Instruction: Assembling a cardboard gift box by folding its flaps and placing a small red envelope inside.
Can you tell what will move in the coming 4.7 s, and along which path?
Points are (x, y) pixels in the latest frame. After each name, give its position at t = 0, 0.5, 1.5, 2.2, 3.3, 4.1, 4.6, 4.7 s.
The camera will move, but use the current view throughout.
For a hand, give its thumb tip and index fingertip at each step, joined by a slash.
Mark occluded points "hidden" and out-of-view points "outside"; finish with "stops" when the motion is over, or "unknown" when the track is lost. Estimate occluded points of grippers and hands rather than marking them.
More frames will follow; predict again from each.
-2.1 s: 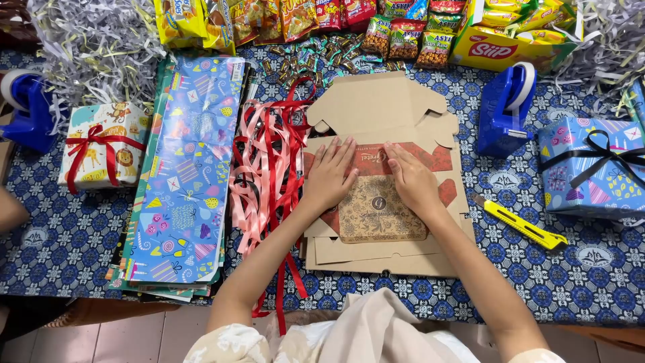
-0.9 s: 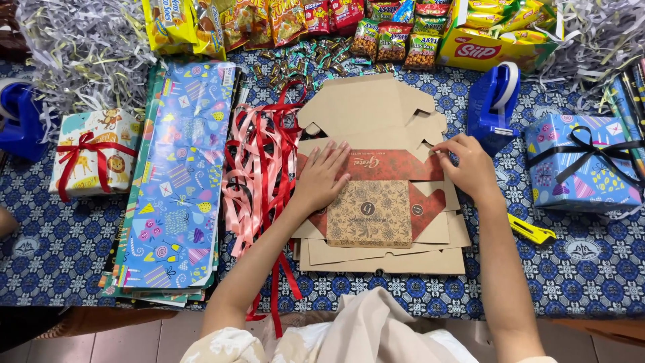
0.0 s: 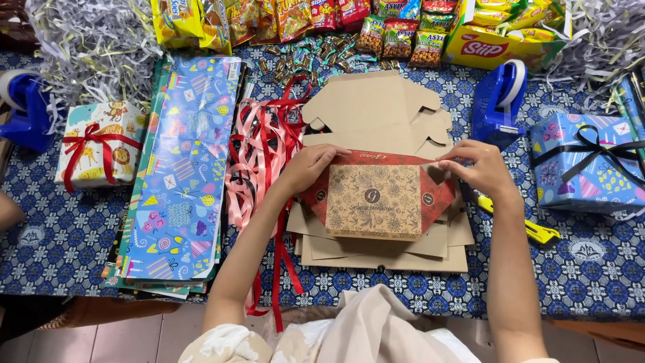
cardboard gift box blank with red printed outside: (374, 200) (381, 176) (383, 183) (381, 181) (380, 196) stops
left hand: (332, 149)/(348, 152) (311, 136)/(318, 123) (354, 172)/(355, 155) (368, 178)/(367, 154) (359, 181)/(355, 172) (292, 144)/(303, 123) (378, 186)/(368, 152) (377, 187)/(368, 153)
right hand: (440, 164)/(442, 161) (450, 144)/(453, 159) (437, 147)/(440, 138) (391, 114)/(387, 92) (395, 173)/(390, 159) (386, 207)/(381, 188) stops

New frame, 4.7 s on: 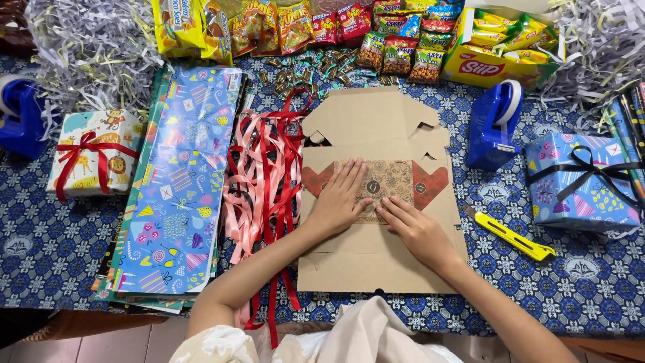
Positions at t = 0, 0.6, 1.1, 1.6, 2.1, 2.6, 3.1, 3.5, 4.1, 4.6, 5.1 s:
left hand: (375, 202)/(366, 167) (373, 198)/(365, 166) (373, 198)/(365, 166) (371, 198)/(365, 166) (373, 199)/(365, 166) (372, 198)/(364, 165) (373, 199)/(365, 166) (374, 199)/(367, 167) (380, 183)/(380, 164) (333, 183)/(334, 165) (366, 191)/(360, 164)
right hand: (384, 226)/(377, 208) (402, 182)/(390, 175) (391, 176)/(390, 158) (368, 177)/(383, 160) (377, 177)/(373, 166) (400, 165)/(397, 167) (395, 173)/(398, 165) (396, 173)/(413, 163) (399, 173)/(415, 162) (398, 172)/(413, 163) (377, 183)/(380, 161)

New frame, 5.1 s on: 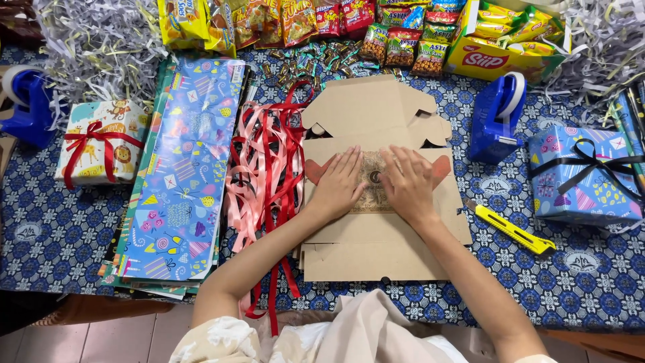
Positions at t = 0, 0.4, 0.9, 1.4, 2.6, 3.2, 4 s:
left hand: (367, 182)/(362, 155) (367, 186)/(363, 158) (366, 186)/(363, 157) (368, 187)/(364, 157) (347, 176)/(341, 153) (363, 199)/(366, 167) (342, 187)/(338, 149)
right hand: (379, 174)/(382, 152) (366, 186)/(363, 159) (374, 174)/(371, 155) (398, 162)/(398, 149) (396, 170)/(404, 149) (370, 217)/(365, 177) (388, 187)/(386, 180)

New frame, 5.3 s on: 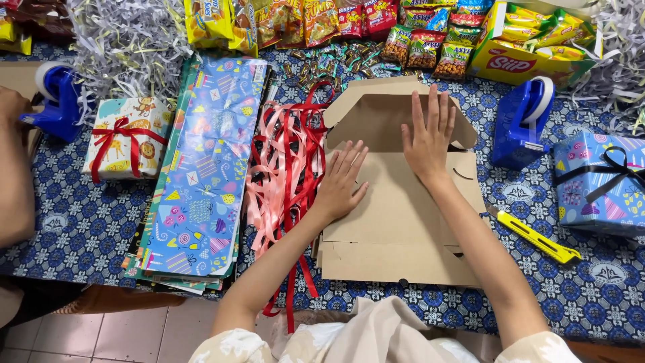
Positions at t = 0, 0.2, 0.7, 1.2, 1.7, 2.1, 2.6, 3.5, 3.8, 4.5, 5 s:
left hand: (368, 184)/(368, 150) (368, 185)/(368, 151) (372, 188)/(372, 158) (376, 152)/(377, 138) (394, 123)/(386, 101) (394, 123)/(386, 102) (398, 120)/(390, 100) (421, 140)/(423, 124) (416, 132)/(424, 123) (425, 143)/(420, 122) (432, 153)/(421, 129)
right hand: (404, 124)/(413, 93) (388, 133)/(394, 102) (381, 135)/(383, 114) (388, 135)/(386, 114) (430, 125)/(425, 115) (457, 121)/(456, 120) (438, 120)/(429, 118) (453, 144)/(449, 143) (431, 161)/(424, 152) (471, 166)/(460, 171) (426, 202)/(422, 199)

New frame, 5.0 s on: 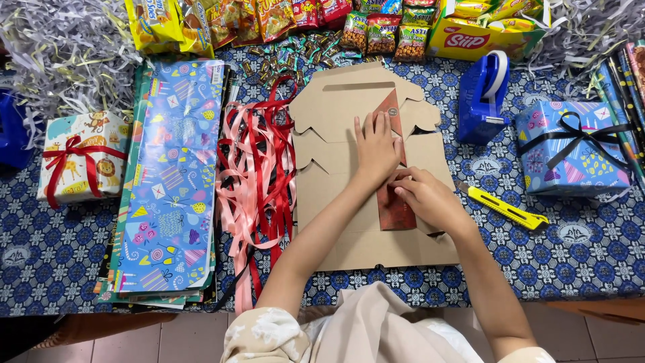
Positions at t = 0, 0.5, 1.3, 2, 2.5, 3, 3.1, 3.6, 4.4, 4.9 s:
left hand: (400, 138)/(387, 115) (400, 140)/(387, 116) (400, 141)/(388, 115) (401, 141)/(401, 113) (408, 135)/(397, 108) (407, 129)/(398, 110) (409, 129)/(399, 104) (379, 102)/(360, 78) (355, 102)/(357, 84) (348, 101)/(356, 87)
right hand: (396, 188)/(393, 185) (466, 218)/(469, 222) (407, 237)/(403, 215) (384, 210)/(394, 181) (386, 204)/(394, 180) (379, 201)/(391, 173) (378, 202)/(392, 173) (372, 237)/(373, 212) (361, 219)/(362, 190) (370, 161)/(367, 159)

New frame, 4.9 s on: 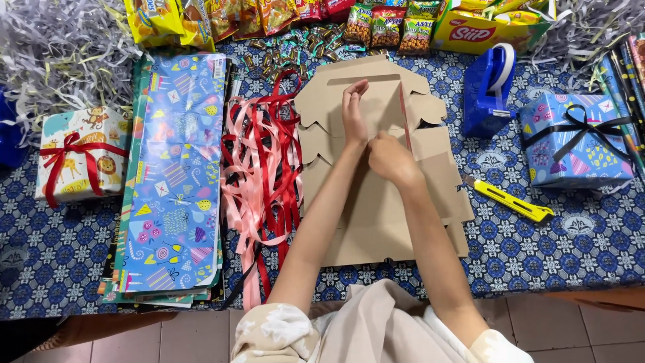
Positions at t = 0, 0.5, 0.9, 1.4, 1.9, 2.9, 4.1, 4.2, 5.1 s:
cardboard gift box blank with red printed outside: (373, 169) (375, 168) (375, 169) (375, 168) (378, 169) (380, 170) (388, 169) stops
left hand: (354, 95)/(362, 82) (373, 101)/(382, 90) (343, 118)/(333, 102) (325, 108)/(315, 100) (342, 122)/(339, 115) (331, 162)/(325, 162) (351, 197)/(350, 173) (350, 198)/(350, 178) (345, 251)/(337, 252)
right hand: (376, 157)/(373, 154) (380, 120)/(390, 98) (376, 119)/(392, 99) (378, 119)/(394, 99) (363, 130)/(350, 113) (351, 143)/(350, 113) (349, 168)/(339, 137) stops

